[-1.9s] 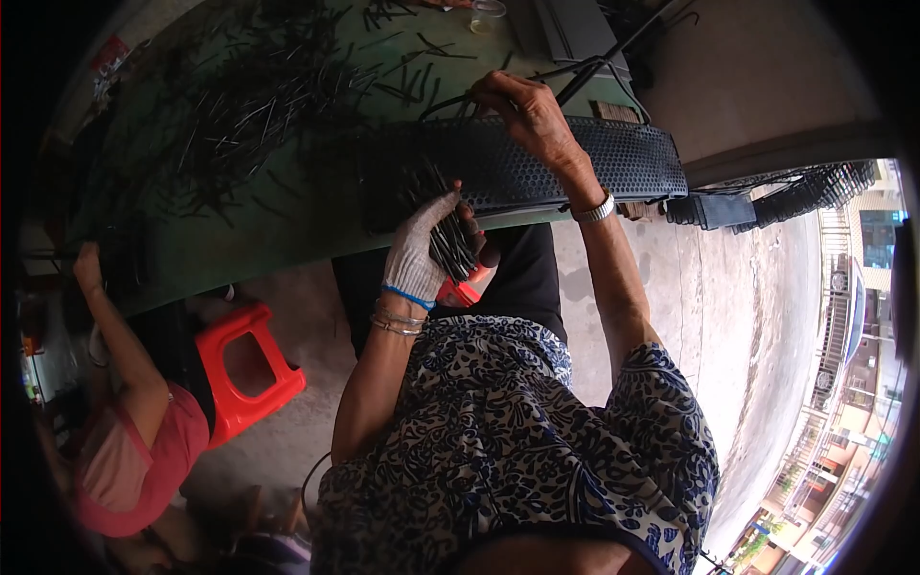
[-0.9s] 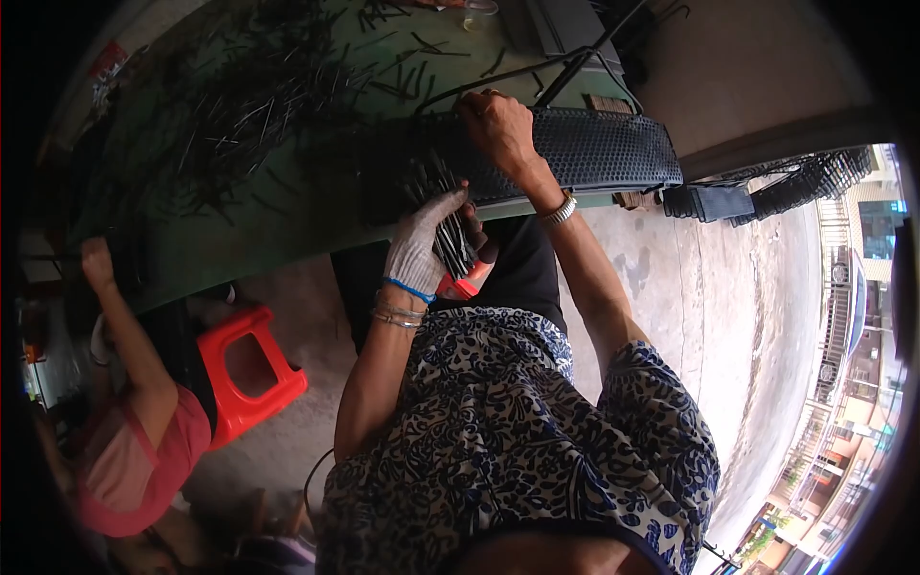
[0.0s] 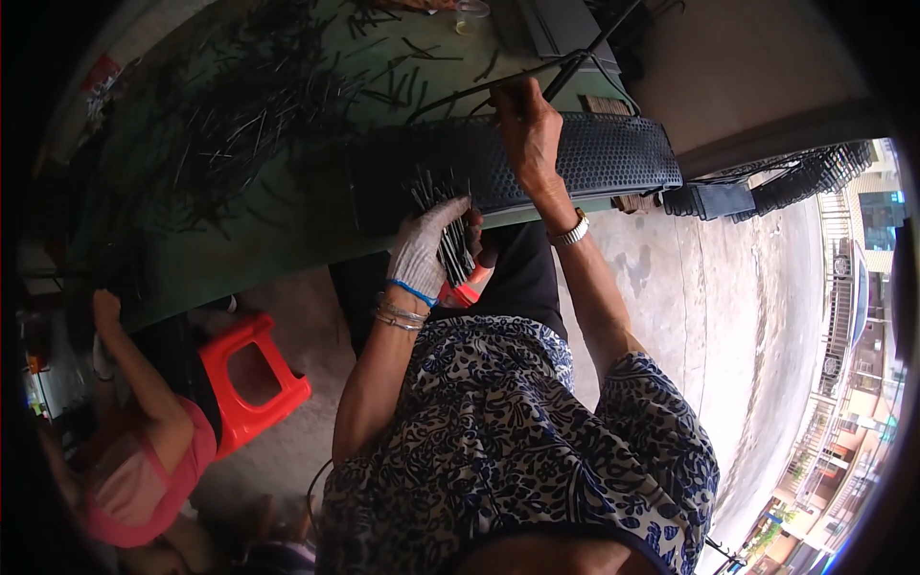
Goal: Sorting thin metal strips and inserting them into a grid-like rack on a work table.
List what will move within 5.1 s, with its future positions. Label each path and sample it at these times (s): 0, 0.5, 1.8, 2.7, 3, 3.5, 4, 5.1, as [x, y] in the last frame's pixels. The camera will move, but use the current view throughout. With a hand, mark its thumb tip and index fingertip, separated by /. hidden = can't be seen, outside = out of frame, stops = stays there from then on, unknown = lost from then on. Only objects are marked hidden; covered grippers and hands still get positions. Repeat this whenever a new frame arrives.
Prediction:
bundle of thin metal strips: [448, 234] [452, 235] [454, 225] [470, 221] [471, 221] [466, 221] [467, 223] [473, 215]
left hand: [460, 198]/[471, 210] [460, 195]/[471, 201] [473, 196]/[477, 195] [486, 188]/[491, 188] [492, 194]/[496, 189] [486, 190]/[492, 193] [484, 188]/[489, 188] [485, 178]/[492, 184]
right hand: [499, 93]/[504, 91] [475, 121]/[479, 111] [480, 159]/[479, 151] [508, 102]/[511, 95] [490, 124]/[497, 116] [509, 152]/[504, 150] [498, 106]/[499, 101] [524, 99]/[529, 98]

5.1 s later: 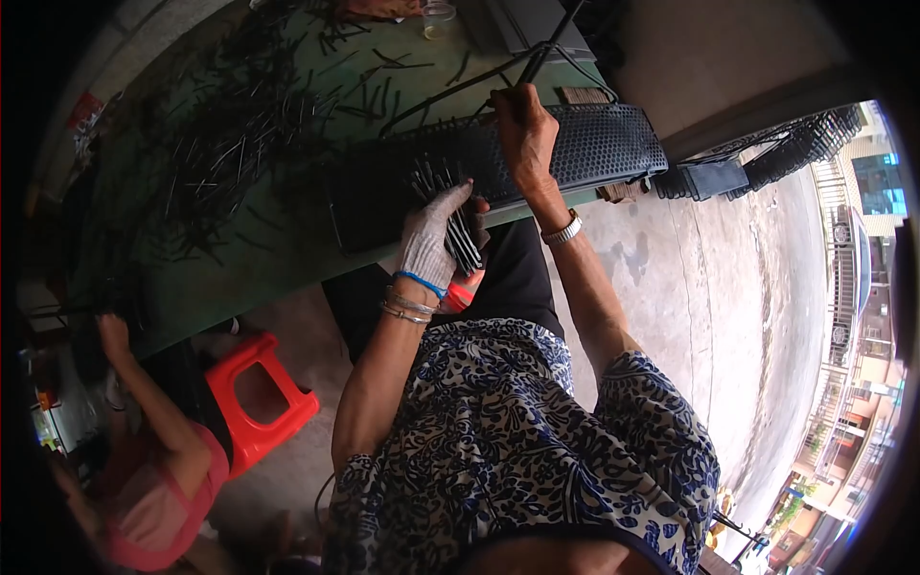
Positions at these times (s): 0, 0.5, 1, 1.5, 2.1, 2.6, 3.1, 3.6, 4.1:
thin metal strip: hidden hidden hidden hidden hidden [493, 160] [500, 146] [502, 103] [500, 102]
left hand: [461, 184]/[470, 189] [470, 189]/[478, 194] [467, 177]/[477, 176] [482, 185]/[487, 188] [482, 184]/[485, 190] [486, 185]/[488, 195] [478, 189]/[483, 212] [471, 205]/[478, 223] [472, 205]/[478, 221]
right hand: [495, 99]/[501, 97] [482, 131]/[485, 124] [517, 97]/[517, 98] [486, 122]/[489, 113] [493, 139]/[489, 139] [511, 128]/[503, 130] [525, 108]/[517, 113] [530, 90]/[528, 90] [516, 90]/[517, 88]

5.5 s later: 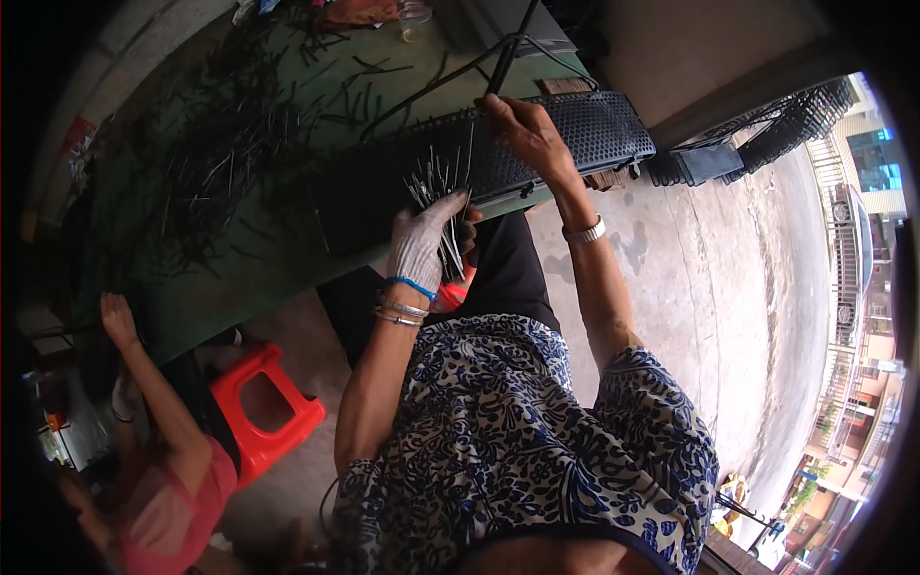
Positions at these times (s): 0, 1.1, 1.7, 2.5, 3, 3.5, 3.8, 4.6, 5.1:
bundle of thin metal strips: [444, 220] [458, 222] [462, 217] [465, 221] [467, 217] [475, 213] [473, 212] [472, 220] [475, 223]
left hand: [460, 193]/[464, 203] [464, 188]/[472, 191] [465, 185]/[479, 186] [465, 187]/[476, 185] [473, 186]/[483, 187] [480, 175]/[490, 179] [485, 178]/[493, 187] [484, 189]/[489, 192] [486, 190]/[492, 195]
right hand: [483, 111]/[483, 112] [506, 83]/[502, 82] [482, 97]/[480, 96] [472, 97]/[469, 94] [488, 116]/[494, 113] [533, 89]/[532, 87] [519, 88]/[519, 86] [516, 92]/[518, 86] [495, 113]/[504, 107]

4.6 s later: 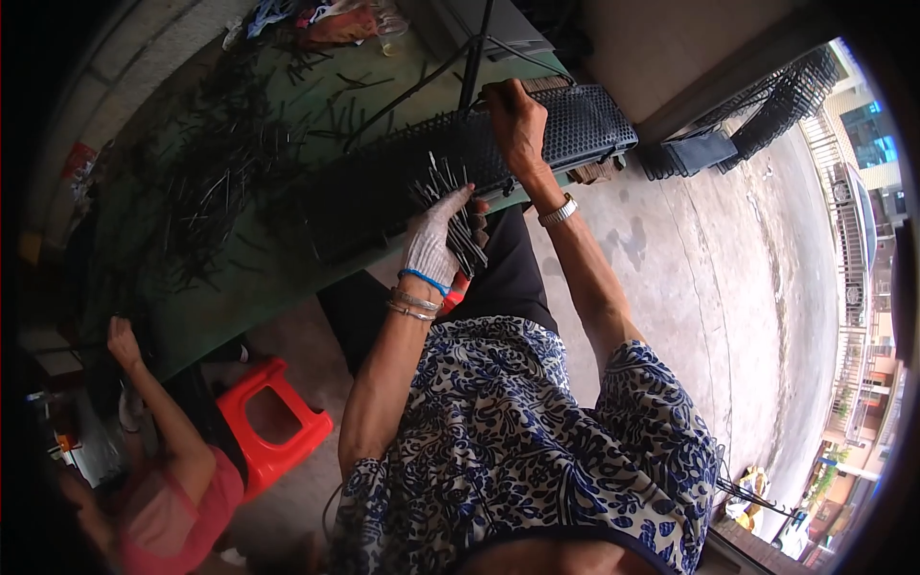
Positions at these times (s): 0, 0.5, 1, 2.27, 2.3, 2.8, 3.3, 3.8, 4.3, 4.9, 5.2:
bundle of thin metal strips: [456, 220] [458, 222] [463, 204] [468, 209] [468, 209] [464, 211] [466, 208] [471, 210] [474, 216] stops
left hand: [465, 189]/[471, 191] [467, 189]/[473, 193] [465, 167]/[475, 174] [484, 174]/[484, 189] [483, 175]/[484, 188] [474, 174]/[483, 184] [476, 171]/[484, 182] [481, 175]/[488, 184] [487, 174]/[493, 184] [494, 169]/[502, 179] [497, 171]/[504, 181]
right hand: [492, 93]/[494, 87] [472, 115]/[483, 109] [518, 94]/[516, 88] [486, 106]/[488, 101] [487, 106]/[491, 101] [491, 132]/[487, 135] [514, 86]/[514, 84] [490, 107]/[491, 104] [526, 90]/[525, 91] [493, 100]/[495, 94] [490, 130]/[489, 130]

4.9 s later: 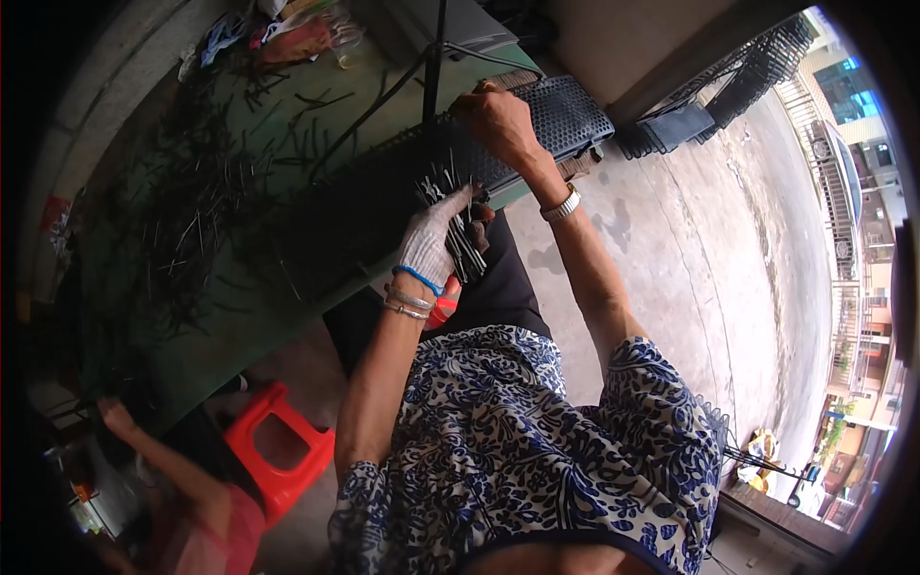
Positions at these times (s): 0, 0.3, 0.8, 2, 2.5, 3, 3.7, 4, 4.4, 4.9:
bundle of thin metal strips: [456, 230] [455, 231] [459, 220] [454, 215] [451, 215] [462, 216] [459, 211] [461, 222] [463, 219] [466, 210]
left hand: [466, 185]/[476, 193] [469, 186]/[477, 195] [464, 180]/[476, 183] [461, 174]/[470, 186] [460, 174]/[469, 189] [459, 171]/[472, 178] [464, 173]/[472, 182] [475, 180]/[481, 188] [478, 180]/[486, 188] [469, 169]/[480, 175]
right hand: [456, 108]/[458, 101] [457, 143]/[456, 141] [480, 92]/[483, 87] [497, 83]/[498, 81] [476, 115]/[485, 110] [507, 83]/[515, 80] [469, 96]/[470, 92] [473, 139]/[464, 127] [475, 139]/[465, 132] [497, 77]/[503, 75]

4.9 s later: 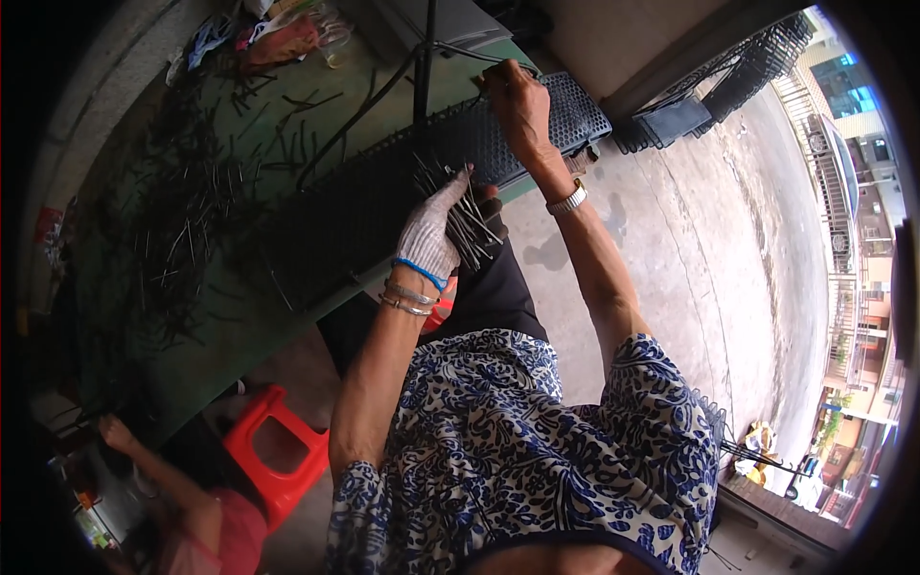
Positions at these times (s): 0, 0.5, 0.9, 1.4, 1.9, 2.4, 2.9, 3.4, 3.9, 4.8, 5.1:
right hand: [491, 75]/[498, 73] [472, 122]/[476, 119] [496, 110]/[495, 112] [490, 89]/[490, 86] [487, 91]/[486, 81] [471, 91]/[474, 88] [468, 82]/[477, 76] [488, 95]/[497, 91] [475, 159]/[473, 163] [513, 74]/[514, 71] [510, 78]/[511, 74]

